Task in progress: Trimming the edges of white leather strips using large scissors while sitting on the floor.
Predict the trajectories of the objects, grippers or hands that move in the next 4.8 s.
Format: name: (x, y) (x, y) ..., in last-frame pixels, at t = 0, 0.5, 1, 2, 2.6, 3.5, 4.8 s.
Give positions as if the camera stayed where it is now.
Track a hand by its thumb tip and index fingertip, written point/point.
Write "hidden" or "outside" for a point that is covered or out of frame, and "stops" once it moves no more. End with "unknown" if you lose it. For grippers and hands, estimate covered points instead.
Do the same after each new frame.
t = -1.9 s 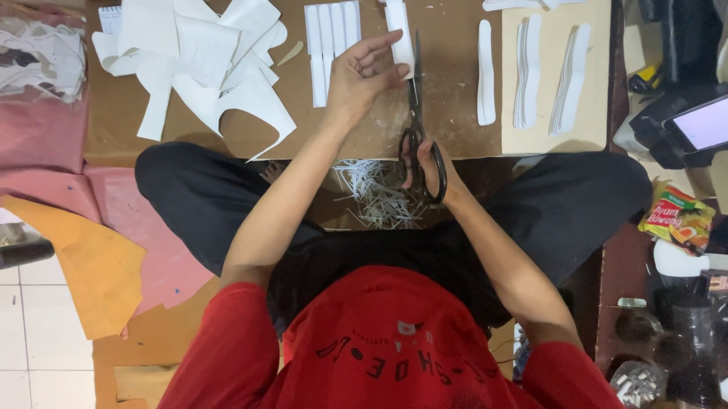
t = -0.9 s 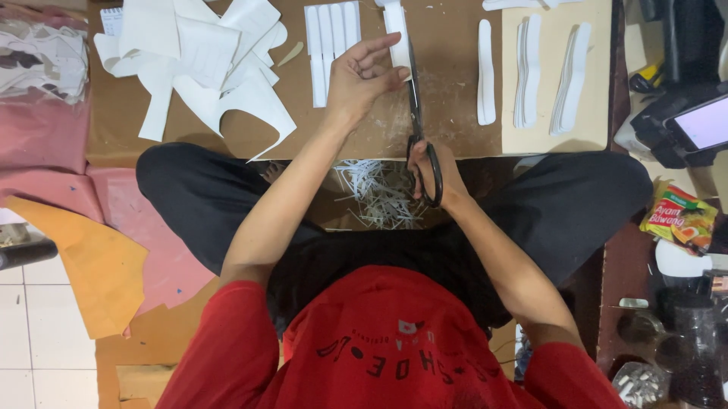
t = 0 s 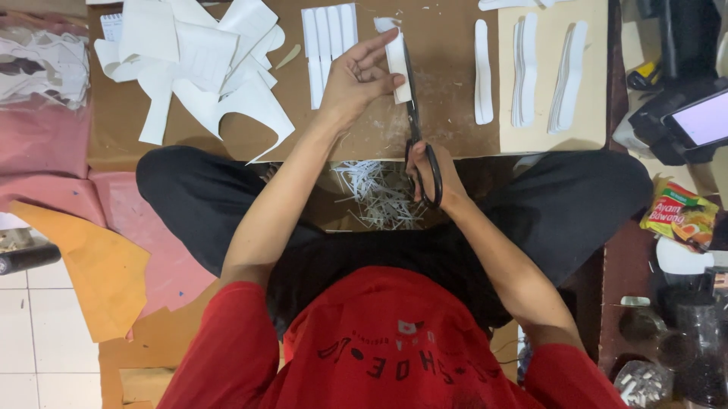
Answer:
white leather strip: (396, 55) (391, 50) (389, 47) (383, 39) (406, 56) (393, 76) (370, 90)
left hand: (402, 88)/(395, 34) (398, 82)/(391, 28) (391, 79)/(378, 14) (382, 59)/(366, 12) (405, 81)/(399, 34) (388, 62)/(379, 15) (386, 65)/(389, 57)
right hand: (421, 145)/(412, 172) (418, 148)/(406, 167) (408, 148)/(405, 169) (412, 146)/(399, 161) (422, 134)/(407, 146) (413, 144)/(408, 161) (423, 145)/(403, 136)

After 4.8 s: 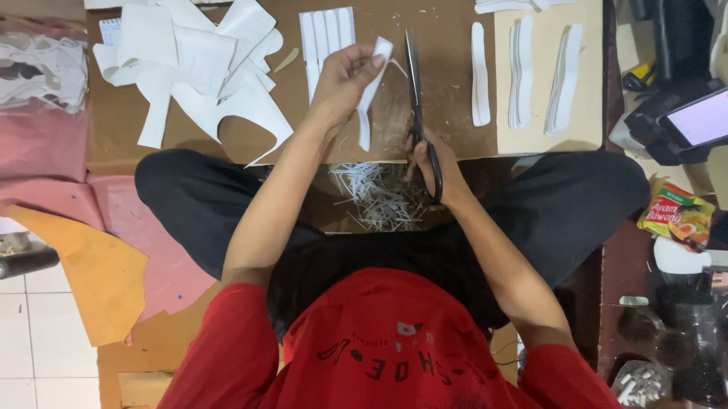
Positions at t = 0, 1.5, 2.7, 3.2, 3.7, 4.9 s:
white leather strip: (369, 91) (362, 106) (366, 33) (386, 39) (388, 42) (390, 46)
left hand: (384, 65)/(388, 57) (401, 87)/(403, 91) (399, 70)/(385, 43) (396, 77)/(388, 32) (396, 82)/(392, 31) (399, 89)/(392, 25)
right hand: (422, 145)/(402, 136) (431, 151)/(412, 161) (422, 144)/(402, 164) (425, 142)/(404, 155) (422, 145)/(407, 165) (420, 152)/(406, 171)

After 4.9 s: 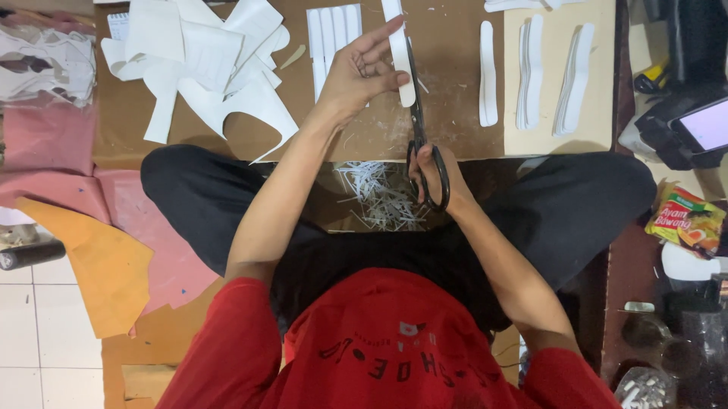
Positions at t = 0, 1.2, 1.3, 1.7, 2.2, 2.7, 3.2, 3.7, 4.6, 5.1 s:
white leather strip: (398, 43) (397, 51) (404, 54) (411, 64) (408, 69) (418, 91) (415, 101) (411, 108) (392, 115) (382, 122)
left hand: (406, 87)/(400, 22) (395, 63)/(384, 14) (400, 73)/(395, 18) (410, 83)/(405, 26) (404, 81)/(400, 22) (416, 87)/(409, 30) (410, 91)/(410, 33) (413, 71)/(407, 41) (418, 73)/(422, 78) (415, 76)/(419, 82)
right hand: (426, 151)/(412, 170) (418, 138)/(403, 143) (419, 141)/(404, 145) (425, 142)/(403, 132) (421, 144)/(410, 155) (420, 144)/(409, 159) (425, 147)/(411, 154) (428, 146)/(409, 153) (432, 145)/(405, 140) (437, 148)/(414, 157)

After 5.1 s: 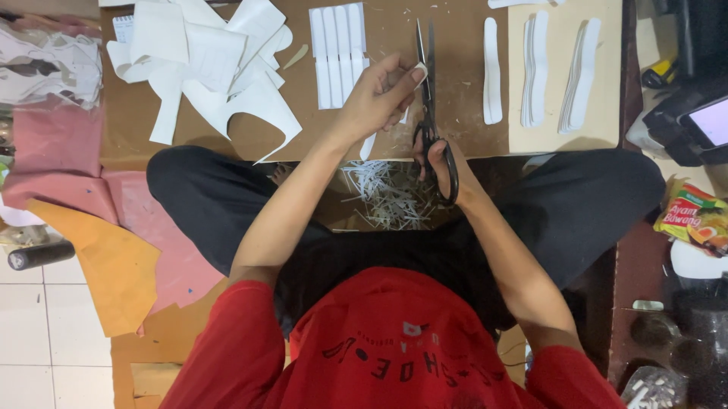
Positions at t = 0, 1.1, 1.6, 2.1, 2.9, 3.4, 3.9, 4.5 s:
large black scissors: (429, 116) (428, 139) (491, 86) (539, 31) (522, 28) (505, 35) (494, 37) (508, 29)
white leather strip: (384, 120) (345, 124) (446, 115) (513, 65) (509, 69) (505, 72) (507, 71) (511, 61)
white sheet of joined strips: (339, 57) (339, 57) (339, 57) (339, 57) (339, 57) (339, 57) (339, 57) (344, 42)
left hand: (418, 75)/(422, 80) (402, 99)/(395, 105) (434, 96)/(440, 85) (417, 100)/(424, 78) (395, 127)/(401, 126) (453, 64)/(460, 65) (487, 54)/(498, 62) (360, 54)/(353, 59)
right hand: (440, 146)/(417, 155) (436, 168)/(430, 175) (438, 127)/(456, 115) (515, 63)/(531, 66) (512, 69)/(527, 63) (499, 69)/(521, 58) (497, 74)/(513, 66) (502, 69)/(522, 55)

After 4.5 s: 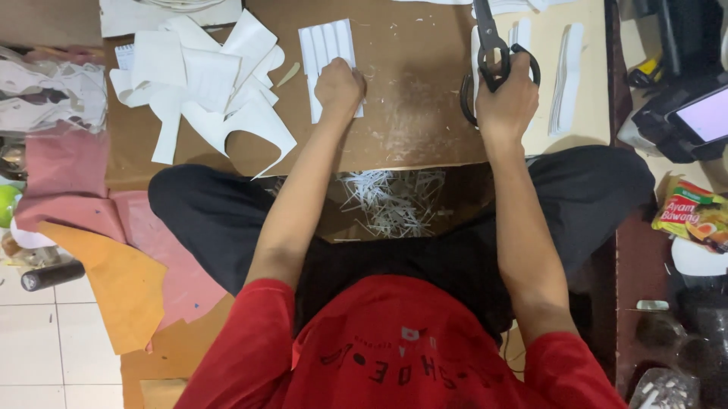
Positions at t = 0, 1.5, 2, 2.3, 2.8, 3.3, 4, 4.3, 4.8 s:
large black scissors: (489, 41) (452, 93) (433, 126) (437, 109) (434, 111) (448, 118) (442, 115) (471, 99) (499, 70)
white sheet of joined strips: (330, 64) (345, 59) (352, 90) (353, 91) (350, 88) (349, 84) (355, 89) (354, 113) (383, 68)
left hand: (352, 72)/(346, 77) (340, 59)/(334, 49) (340, 101)/(340, 68) (342, 103)/(338, 68) (341, 100)/(337, 64) (338, 94)/(334, 59) (343, 98)/(342, 60) (351, 114)/(354, 88) (346, 81)/(363, 77)
right hand: (487, 78)/(504, 64) (439, 111)/(441, 101) (419, 143)/(428, 136) (416, 144)/(448, 125) (414, 147)/(453, 137) (434, 143)/(448, 143) (493, 108)/(452, 160) (518, 101)/(458, 140) (440, 108)/(454, 99)

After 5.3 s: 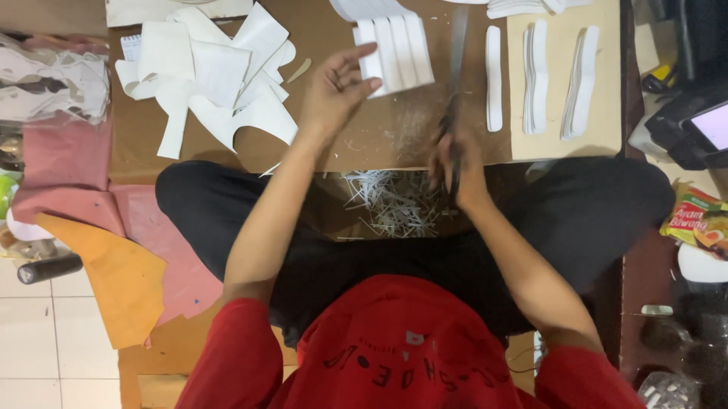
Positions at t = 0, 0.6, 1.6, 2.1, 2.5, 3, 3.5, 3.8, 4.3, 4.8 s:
large black scissors: (452, 111) (410, 138) stops
white sheet of joined strips: (391, 41) (410, 44) (415, 46) (417, 45) (416, 45) (410, 44) (419, 55) (411, 51) (415, 56) (417, 60)
left hand: (380, 87)/(373, 48) (394, 102)/(391, 56) (399, 106)/(395, 58) (401, 103)/(396, 57) (400, 105)/(395, 58) (393, 95)/(385, 47) (401, 106)/(395, 55) (388, 90)/(379, 43) (399, 99)/(393, 46) (401, 105)/(396, 52)
right hand: (438, 149)/(444, 159) (411, 163)/(400, 170) (423, 165)/(409, 182) (425, 162)/(408, 177) (424, 163)/(413, 183) (413, 163)/(410, 185) (418, 159)/(413, 181) (414, 163)/(405, 181) (424, 159)/(404, 176) (424, 158)/(408, 179)

